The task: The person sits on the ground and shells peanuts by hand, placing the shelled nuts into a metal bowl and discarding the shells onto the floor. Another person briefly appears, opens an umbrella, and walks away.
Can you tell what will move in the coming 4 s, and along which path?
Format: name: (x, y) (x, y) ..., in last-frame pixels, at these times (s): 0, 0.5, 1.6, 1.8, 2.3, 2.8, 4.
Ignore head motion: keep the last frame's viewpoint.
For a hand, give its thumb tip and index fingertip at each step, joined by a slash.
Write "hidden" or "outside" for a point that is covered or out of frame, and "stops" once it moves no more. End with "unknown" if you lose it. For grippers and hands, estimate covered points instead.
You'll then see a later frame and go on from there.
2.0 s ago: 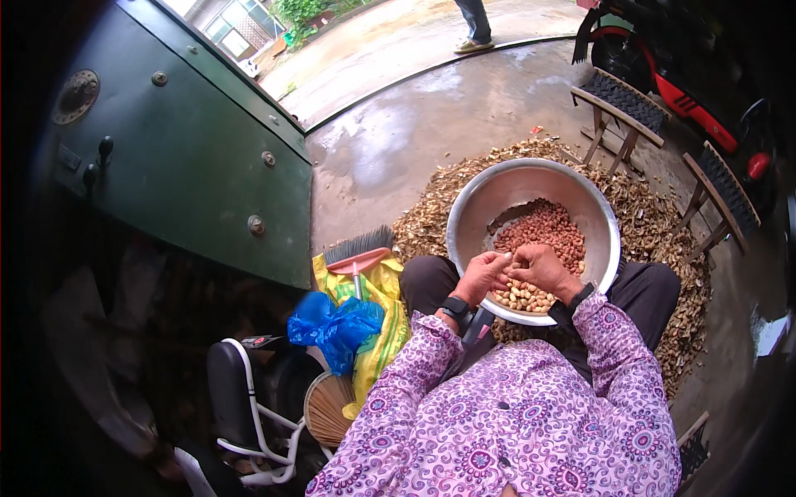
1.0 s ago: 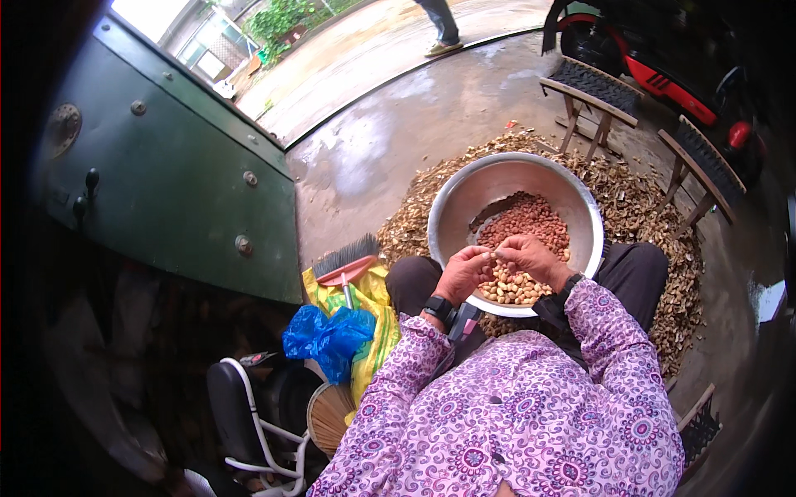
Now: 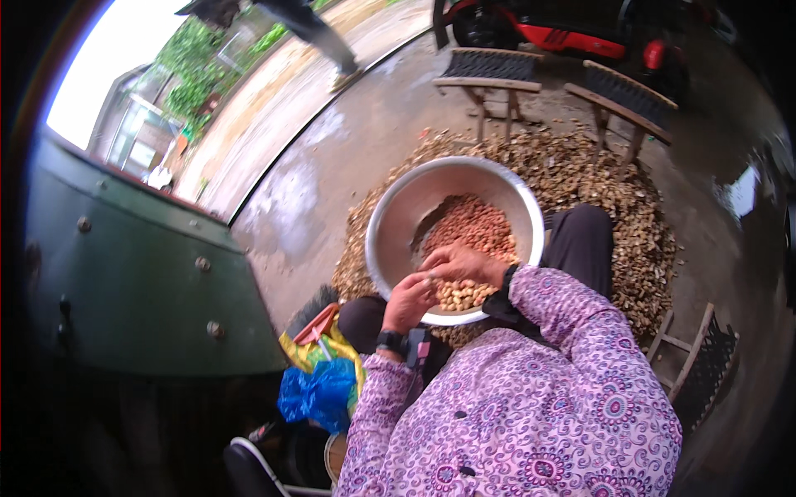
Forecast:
right hand: (432, 275)/(426, 270) (434, 282)/(428, 283) (433, 268)/(438, 284) (434, 269)/(436, 282) (431, 265)/(433, 280) (437, 263)/(441, 277) (437, 257)/(442, 272)

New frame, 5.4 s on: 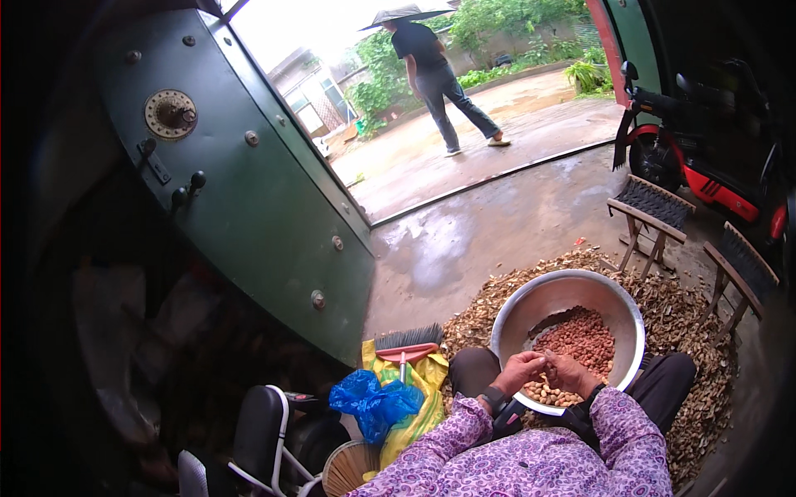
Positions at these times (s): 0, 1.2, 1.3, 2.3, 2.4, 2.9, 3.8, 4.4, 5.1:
left hand: (543, 357)/(547, 358) (544, 358)/(547, 358) (544, 359)/(548, 359) (539, 354)/(544, 356) (531, 354)/(535, 354) (539, 358)/(543, 352) (542, 358)/(546, 354) (542, 357)/(546, 355) (517, 333)/(525, 331)
right hand: (549, 352)/(545, 367) (549, 352)/(542, 365) (549, 352)/(541, 365) (547, 356)/(545, 367) (541, 358)/(541, 366) (548, 364)/(549, 359) (548, 361)/(548, 365) (662, 283)/(649, 284) (626, 316)/(623, 322)

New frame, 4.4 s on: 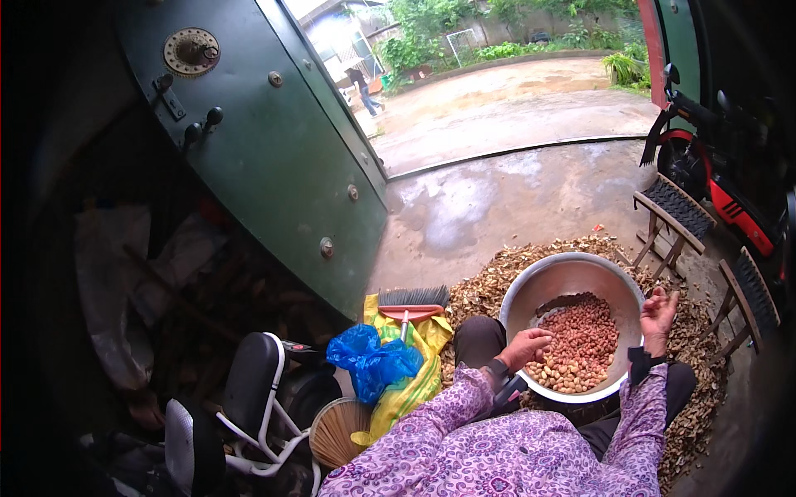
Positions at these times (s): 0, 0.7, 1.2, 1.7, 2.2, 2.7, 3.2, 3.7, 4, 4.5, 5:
left hand: (549, 338)/(553, 337) (530, 309)/(538, 309) (546, 299)/(554, 300) (555, 302)/(563, 303) (561, 305)/(569, 308) (556, 302)/(564, 305) (560, 300)/(568, 303) (560, 300)/(567, 302) (564, 297)/(572, 301) (569, 294)/(577, 297) (559, 296)/(567, 299)
right hand: (675, 290)/(663, 288) (634, 314)/(631, 319) (603, 373)/(606, 368) (578, 376)/(591, 369) (601, 359)/(606, 359) (600, 381)/(601, 381) (582, 378)/(588, 376) (585, 377)/(585, 378) (591, 368)/(590, 372) (662, 316)/(661, 320) (602, 380)/(599, 375)

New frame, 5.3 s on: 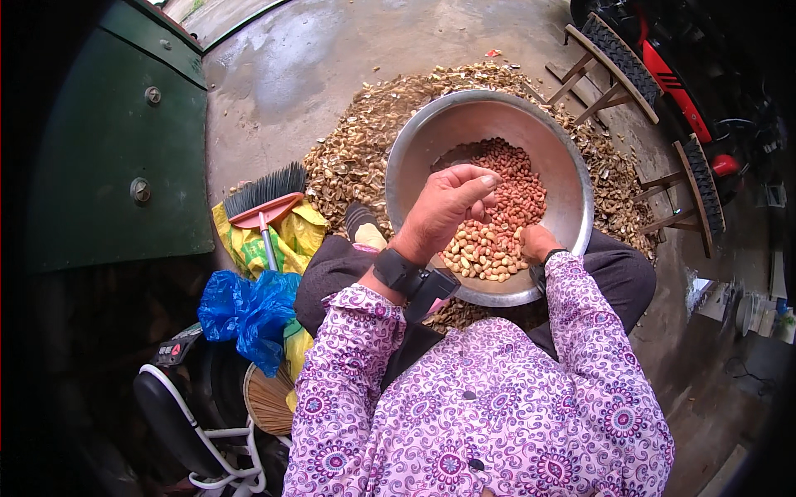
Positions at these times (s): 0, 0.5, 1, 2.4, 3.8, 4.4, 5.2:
right hand: (525, 246)/(524, 240) (525, 256)/(526, 250) (526, 255)/(528, 251) (516, 215)/(519, 217) (508, 227)/(506, 232) (497, 248)/(502, 252) (502, 240)/(510, 243)

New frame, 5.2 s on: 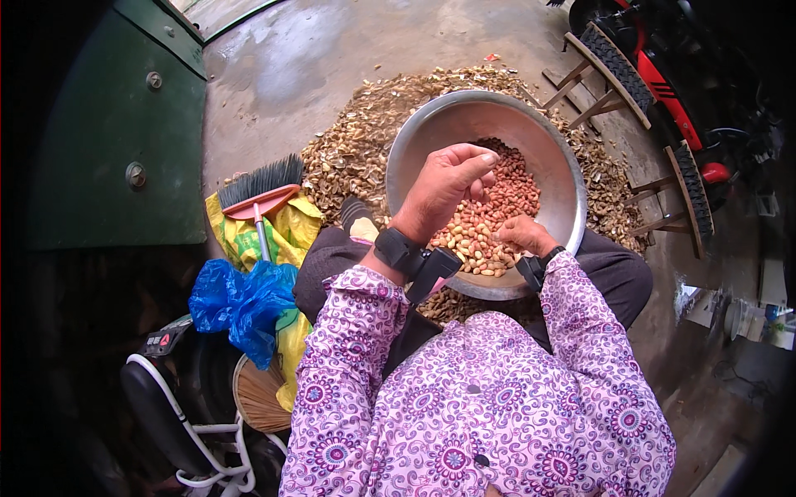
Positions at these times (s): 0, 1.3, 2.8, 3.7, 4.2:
peanut pod: (496, 237) (504, 236) (549, 181) (552, 188) (558, 183)
left hand: (489, 160)/(497, 160) (504, 163)/(511, 166) (565, 189)/(564, 188) (563, 198)/(560, 195) (565, 189)/(561, 197)
right hand: (496, 237)/(504, 241) (508, 241)/(505, 240) (562, 180)/(532, 173) (563, 190)/(527, 171) (581, 180)/(526, 166)

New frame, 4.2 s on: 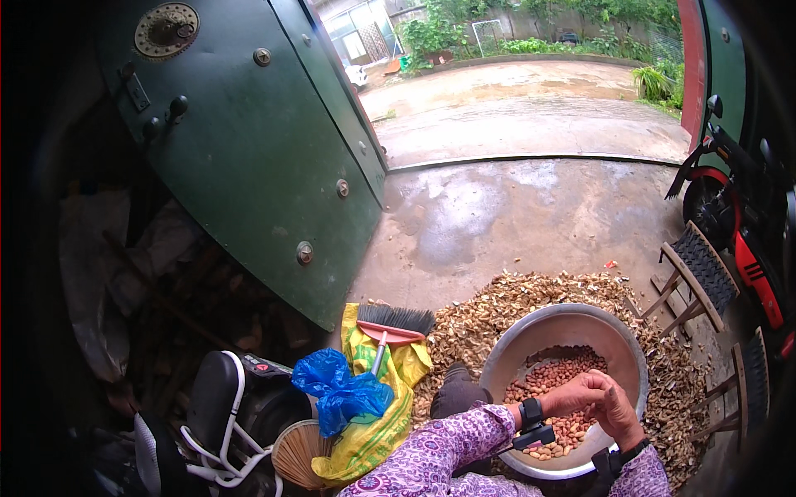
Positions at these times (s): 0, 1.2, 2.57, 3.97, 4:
peanut pod: (607, 389) (601, 379) (597, 379) stops
right hand: (618, 388)/(590, 372) (613, 383)/(589, 363) (601, 388)/(590, 362) (592, 384)/(583, 372) (593, 383)/(582, 372)

